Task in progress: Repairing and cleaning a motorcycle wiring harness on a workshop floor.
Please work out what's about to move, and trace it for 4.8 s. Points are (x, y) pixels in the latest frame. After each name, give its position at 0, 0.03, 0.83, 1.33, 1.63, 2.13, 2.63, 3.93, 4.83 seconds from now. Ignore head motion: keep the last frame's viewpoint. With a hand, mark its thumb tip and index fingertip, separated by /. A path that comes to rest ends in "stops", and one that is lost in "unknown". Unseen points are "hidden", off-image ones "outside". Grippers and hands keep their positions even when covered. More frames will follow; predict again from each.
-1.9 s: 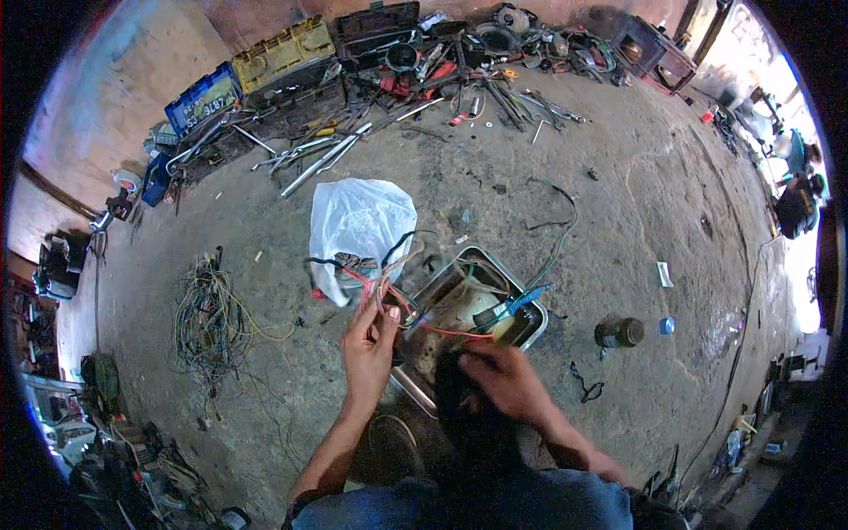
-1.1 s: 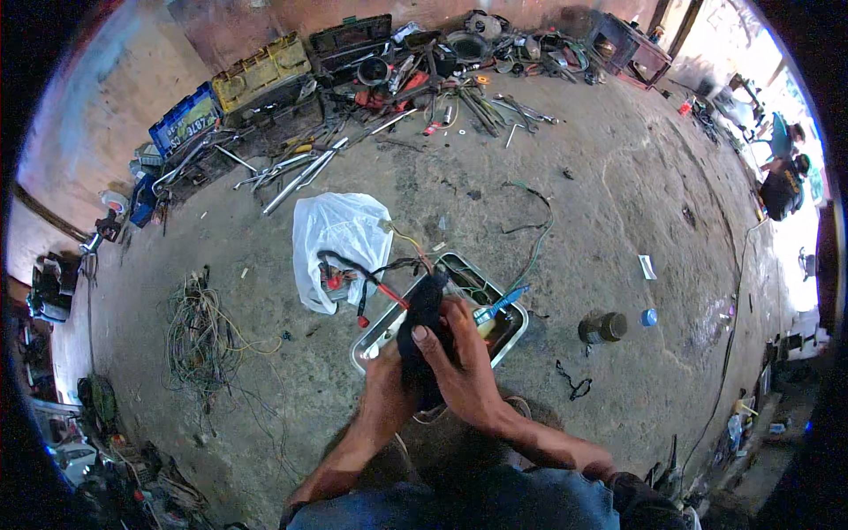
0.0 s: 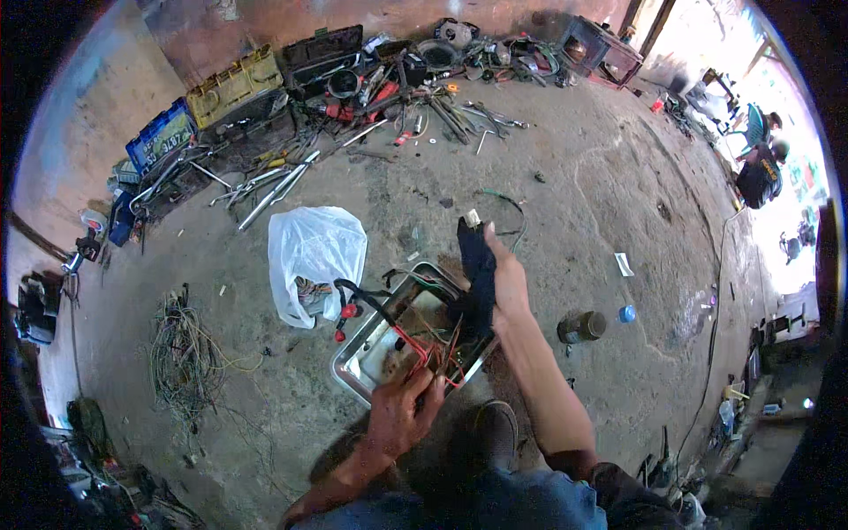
multicolored wiring harness: (429, 352) (429, 352) (422, 362) (412, 357) (406, 309) (406, 305) (382, 296) (317, 352) (377, 334)
black cleaning rag: (476, 272) (476, 269) (457, 337) (459, 329) (436, 350) (501, 339) (435, 328) (403, 300) (439, 354)
left hand: (436, 379)/(436, 363) (437, 382)/(438, 365) (440, 404)/(434, 402) (394, 376)/(405, 355) (389, 326)/(401, 305) (424, 320)/(428, 321) (429, 346)/(429, 328) (302, 366)/(307, 385) (365, 350)/(376, 372)
right hand: (491, 227)/(468, 247) (492, 226)/(469, 245) (473, 303)/(457, 312) (480, 298)/(463, 299) (450, 323)/(447, 312) (490, 323)/(486, 299) (438, 321)/(439, 298) (404, 270)/(386, 280) (426, 374)/(415, 333)

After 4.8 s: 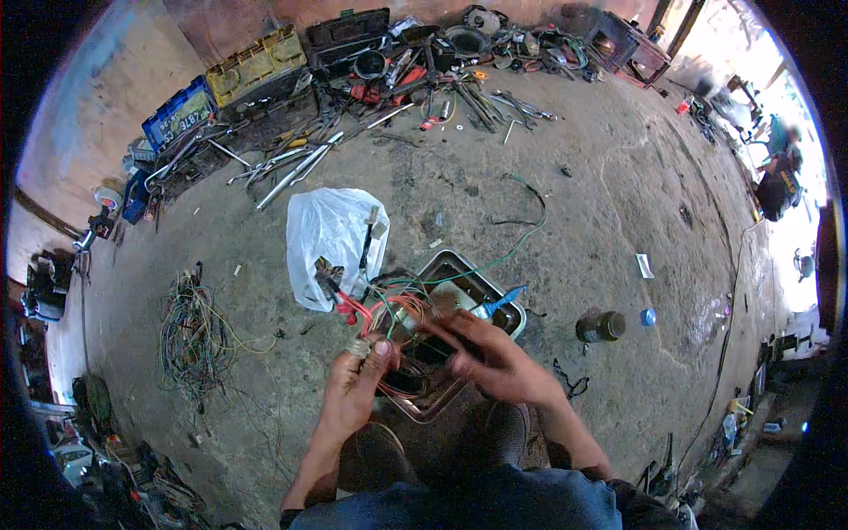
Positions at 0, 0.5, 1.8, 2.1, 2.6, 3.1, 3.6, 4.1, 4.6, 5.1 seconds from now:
multicolored wiring harness: (395, 325) (409, 350) (398, 290) (385, 297) (338, 314) (333, 338) (322, 343) (296, 344) (275, 346) (248, 342)
black cleaning rag: (457, 347) (465, 332) (425, 337) (408, 336) (422, 309) (515, 317) (420, 337) (568, 277) (560, 329) (553, 342)
left hand: (381, 340)/(391, 364) (418, 378)/(419, 376) (409, 312)/(417, 303) (380, 317)/(390, 313) (312, 312)/(320, 312) (286, 353)/(286, 346) (291, 372)/(281, 365) (263, 372)/(255, 345) (227, 375)/(228, 341) (214, 360)/(209, 339)
right hand: (443, 368)/(434, 324) (431, 314)/(429, 307) (431, 359)/(428, 305) (442, 343)/(430, 315) (454, 339)/(439, 296) (507, 322)/(507, 302) (435, 350)/(420, 331) (577, 271)/(568, 269) (558, 312)/(561, 309) (518, 217)/(529, 228)

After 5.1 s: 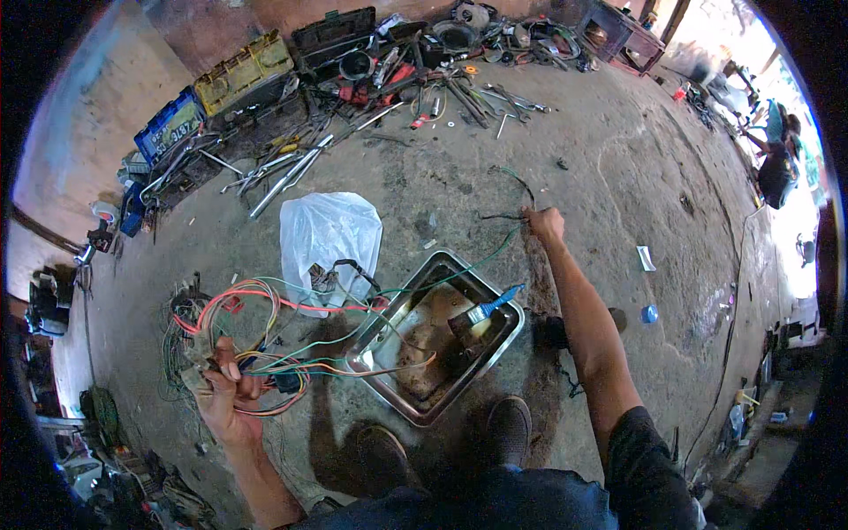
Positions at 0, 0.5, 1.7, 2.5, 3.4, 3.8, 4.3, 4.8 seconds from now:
multicolored wiring harness: (252, 347) (124, 305) (162, 403) (197, 336) (222, 306) (200, 323) (287, 303) (315, 324)
left hand: (216, 368)/(211, 347) (85, 354)/(85, 316) (112, 470)/(93, 406) (129, 353)/(139, 348) (135, 322)/(169, 353) (126, 339)/(154, 361) (287, 316)/(289, 318) (274, 342)/(300, 276)
right hand: (524, 211)/(536, 222) (532, 286)/(532, 290) (314, 285)/(325, 290) (322, 304)/(314, 277) (387, 326)/(373, 321) (459, 266)/(459, 288) (341, 326)/(334, 285) (312, 393)/(304, 290)

